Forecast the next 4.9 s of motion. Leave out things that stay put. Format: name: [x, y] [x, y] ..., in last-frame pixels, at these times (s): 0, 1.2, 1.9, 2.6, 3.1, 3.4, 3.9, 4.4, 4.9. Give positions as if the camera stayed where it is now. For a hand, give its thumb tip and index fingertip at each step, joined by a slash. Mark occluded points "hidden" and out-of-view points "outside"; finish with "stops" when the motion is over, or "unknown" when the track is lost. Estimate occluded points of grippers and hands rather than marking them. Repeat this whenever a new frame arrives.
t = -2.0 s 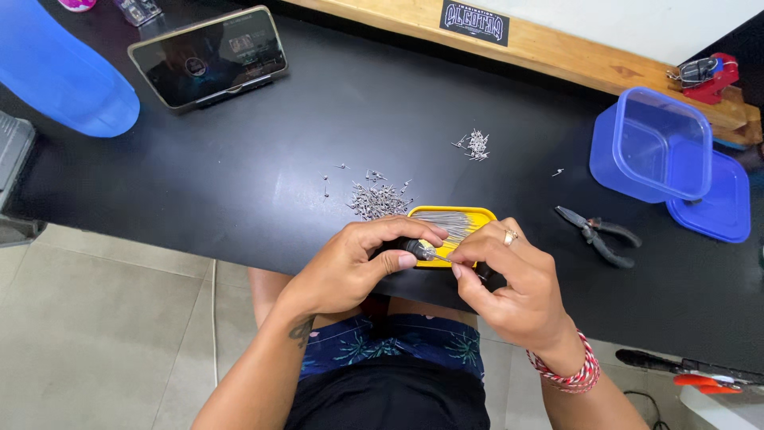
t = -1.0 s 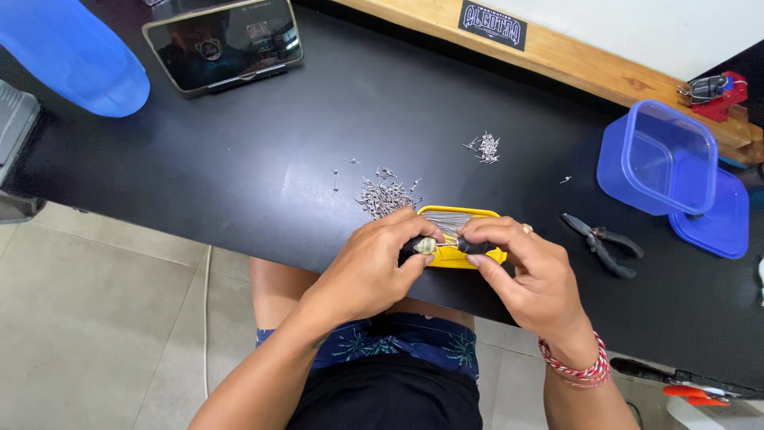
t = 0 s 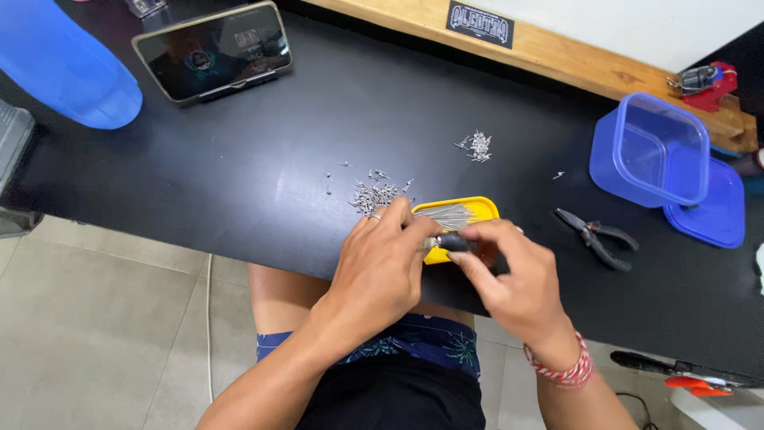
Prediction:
black-handled tool with yellowish tip: [427, 242] [409, 232] [370, 228] [391, 232] [390, 233] [416, 245] [417, 249] [402, 246] [411, 247]
black-handled twisting tool with round metal end: [457, 242] [518, 233] [487, 257] [472, 248] [481, 244] [498, 272] [489, 282] [462, 269] [465, 242]
thin metal wire: hidden hidden hidden hidden [437, 237] [451, 257] [448, 261] [432, 241] [441, 243]
left hand: [420, 244]/[437, 238] [427, 247]/[428, 222] [392, 230]/[393, 216] [416, 243]/[415, 215] [415, 244]/[415, 215] [423, 257]/[443, 238] [425, 260]/[447, 244] [408, 254]/[427, 240] [414, 257]/[428, 241]
right hand: [454, 253]/[465, 232] [513, 243]/[526, 231] [463, 248]/[464, 250] [454, 236]/[454, 241] [455, 235]/[460, 240] [468, 260]/[474, 265] [462, 264]/[454, 263] [436, 265]/[433, 256] [465, 248]/[456, 240]

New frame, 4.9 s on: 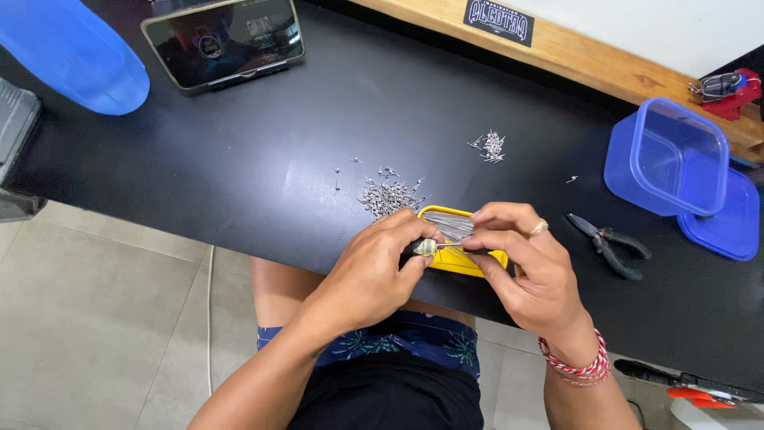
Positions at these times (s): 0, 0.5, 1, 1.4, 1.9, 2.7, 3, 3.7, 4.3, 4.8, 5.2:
black-handled tool with yellowish tip: [419, 247] [429, 254] [438, 256] [434, 246] [442, 247] [400, 224] [347, 212] [391, 232] [435, 254] [425, 253] [413, 247]
black-handled twisting tool with round metal end: [475, 245] [462, 251] [464, 255] [469, 245] [466, 249] [554, 226] [531, 232] [487, 243] [503, 282] [499, 278] [472, 249]
thin metal wire: [450, 245] [447, 261] hidden hidden hidden hidden hidden hidden hidden hidden hidden
thin metal wire: hidden hidden hidden hidden hidden hidden hidden [444, 233] [463, 268] [463, 255] [446, 241]
left hand: [422, 258]/[437, 242] [432, 264]/[443, 251] [426, 263]/[456, 236] [424, 253]/[440, 237] [427, 248]/[465, 231] [432, 233]/[428, 215] [362, 222]/[323, 228] [420, 246]/[422, 214] [444, 266]/[469, 251] [447, 270]/[447, 247] [425, 256]/[440, 241]
right hand: [474, 251]/[466, 243] [465, 259]/[456, 252] [478, 242]/[468, 275] [469, 254]/[472, 236] [481, 235]/[476, 277] [529, 231]/[545, 222] [465, 241]/[462, 238] [464, 237]/[467, 245] [476, 267]/[477, 273] [471, 262]/[471, 264] [463, 259]/[470, 249]

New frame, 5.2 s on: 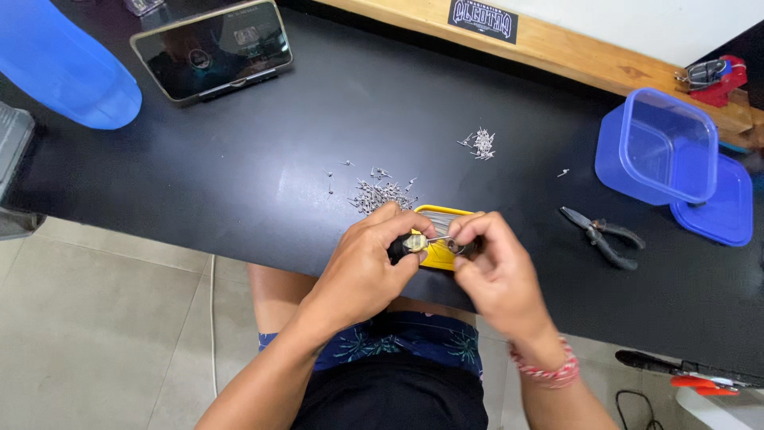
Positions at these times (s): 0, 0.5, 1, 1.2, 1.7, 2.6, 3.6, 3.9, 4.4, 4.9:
black-handled tool with yellowish tip: [405, 246] [425, 251] [440, 255] [437, 250] [436, 246] [408, 234] [412, 251] [415, 255] [404, 250] [412, 246]
black-handled twisting tool with round metal end: [463, 246] [457, 250] [463, 254] [463, 250] [465, 246] [530, 229] [493, 282] [485, 289] [465, 279] [468, 242]
thin metal wire: [437, 239] [445, 254] [443, 265] [442, 269] hidden hidden hidden hidden hidden hidden
thin metal wire: hidden hidden hidden hidden hidden hidden [448, 261] [447, 265] [436, 243] [441, 244]
left hand: [417, 254]/[431, 239] [427, 261]/[438, 246] [428, 255]/[456, 238] [426, 250]/[447, 245] [425, 243]/[446, 241] [433, 246]/[434, 223] [422, 265]/[442, 244] [422, 266]/[448, 248] [424, 258]/[437, 241] [417, 259]/[429, 242]
right hand: [455, 256]/[461, 246] [460, 261]/[453, 251] [474, 231]/[471, 291] [458, 262]/[463, 235] [459, 255]/[465, 237] [514, 239]/[532, 221] [464, 262]/[468, 269] [459, 263]/[463, 273] [439, 262]/[435, 254] [464, 249]/[460, 236]

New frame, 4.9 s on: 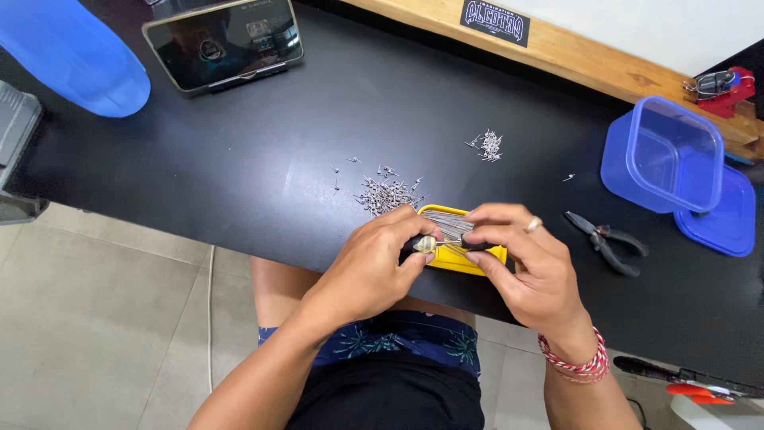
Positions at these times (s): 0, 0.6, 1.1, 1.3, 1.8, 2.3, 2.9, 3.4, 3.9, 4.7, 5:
black-handled tool with yellowish tip: [419, 244] [429, 252] [441, 251] [434, 241] [438, 243] [440, 244] [358, 211] [399, 230] [437, 253] [415, 244] [432, 247]
black-handled twisting tool with round metal end: [476, 241] [468, 252] [464, 250] [466, 241] [464, 245] [484, 245] [490, 241] [495, 238] [500, 285] [484, 241] [465, 245]
thin metal wire: [449, 242] [445, 273] [447, 267] hidden hidden hidden hidden hidden hidden hidden hidden
thin metal wire: hidden hidden hidden hidden hidden hidden hidden [450, 233] [465, 264] [451, 242] [451, 250]
left hand: [423, 257]/[436, 240] [430, 262]/[438, 245] [433, 250]/[451, 246] [428, 248]/[442, 237] [434, 246]/[460, 225] [440, 256]/[450, 232] [368, 226]/[344, 220] [421, 245]/[425, 214] [443, 264]/[467, 250] [423, 257]/[441, 239] [434, 259]/[447, 242]
right hand: [471, 249]/[468, 235] [467, 253]/[465, 231] [481, 239]/[467, 248] [466, 248]/[471, 226] [475, 237]/[471, 257] [476, 244]/[470, 239] [466, 233]/[467, 235] [471, 232]/[472, 240] [472, 263]/[473, 269] [477, 253]/[480, 230] [467, 253]/[459, 243]

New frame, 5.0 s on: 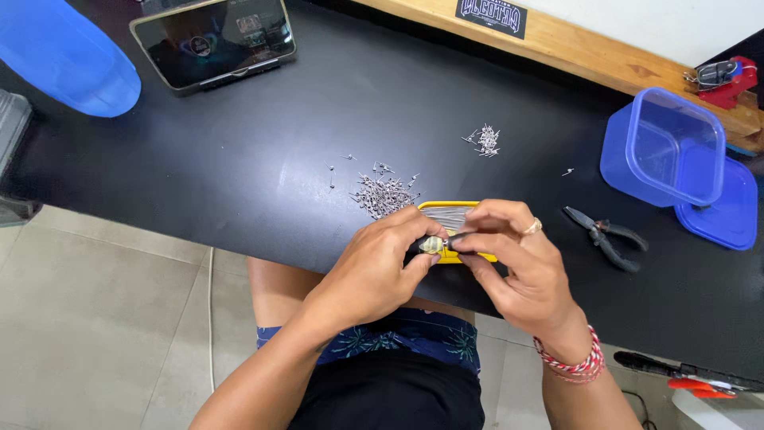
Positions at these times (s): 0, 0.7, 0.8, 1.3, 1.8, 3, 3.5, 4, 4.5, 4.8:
black-handled tool with yellowish tip: [427, 245] [441, 251] [438, 244] [438, 241] [436, 239] [387, 223] [423, 244] [423, 246] [407, 246] [418, 249]
black-handled twisting tool with round metal end: [461, 242] [466, 251] [466, 244] [468, 242] [471, 239] [480, 237] [506, 269] [500, 279] [471, 249] [473, 247]
thin metal wire: [446, 247] [447, 271] [446, 262] hidden hidden hidden hidden hidden hidden hidden
thin metal wire: hidden hidden hidden hidden hidden [439, 222] [458, 255] [455, 253] [443, 238] [447, 247]
left hand: [430, 256]/[442, 239] [431, 247]/[451, 246] [427, 245]/[447, 241] [427, 237]/[447, 239] [429, 246]/[446, 230] [410, 238]/[411, 202] [432, 255]/[452, 235] [432, 259]/[453, 239] [420, 257]/[432, 237] [425, 259]/[440, 241]
right hand: [463, 250]/[454, 240] [488, 228]/[478, 274] [460, 257]/[470, 234] [464, 249]/[468, 233] [469, 244]/[468, 239] [458, 225]/[461, 230] [472, 256]/[474, 263] [469, 259]/[462, 258] [468, 263]/[473, 246] [476, 255]/[467, 248]

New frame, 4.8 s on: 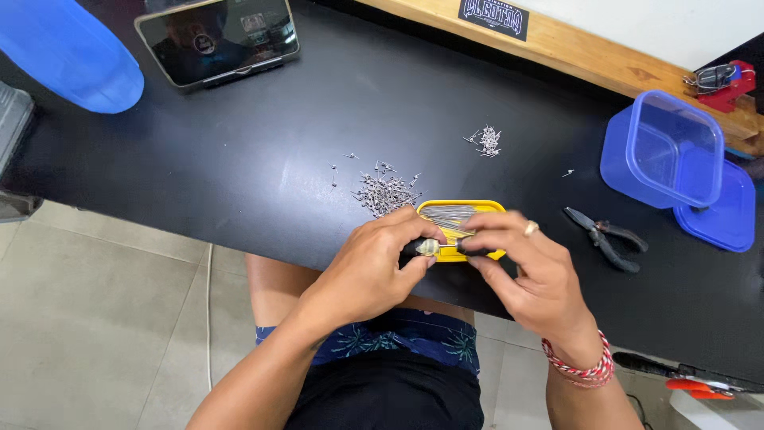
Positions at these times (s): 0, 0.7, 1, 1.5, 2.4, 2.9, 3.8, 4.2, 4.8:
black-handled tool with yellowish tip: [419, 247] [442, 256] [436, 243] [434, 239] [410, 224] [377, 213] [428, 243] [415, 241] [430, 246]
black-handled twisting tool with round metal end: [474, 246] [470, 255] [465, 243] [468, 238] [549, 224] [483, 228] [500, 277] [473, 261] [469, 247]
thin metal wire: [448, 246] [445, 269] [446, 261] hidden hidden hidden hidden hidden hidden
thin metal wire: hidden hidden hidden hidden hidden hidden [458, 252] [450, 235] [447, 273]
left hand: [426, 257]/[441, 239] [431, 258]/[453, 241] [428, 247]/[443, 238] [426, 243]/[441, 232] [433, 232]/[436, 216] [401, 223]/[400, 199] [437, 257]/[458, 239] [430, 250]/[443, 235] [433, 258]/[444, 243]
right hand: [477, 254]/[468, 247] [483, 233]/[475, 290] [465, 253]/[469, 236] [466, 243]/[473, 230] [524, 230]/[536, 219] [465, 222]/[468, 228] [469, 259]/[465, 258] [448, 260]/[452, 248] [469, 251]/[466, 233]

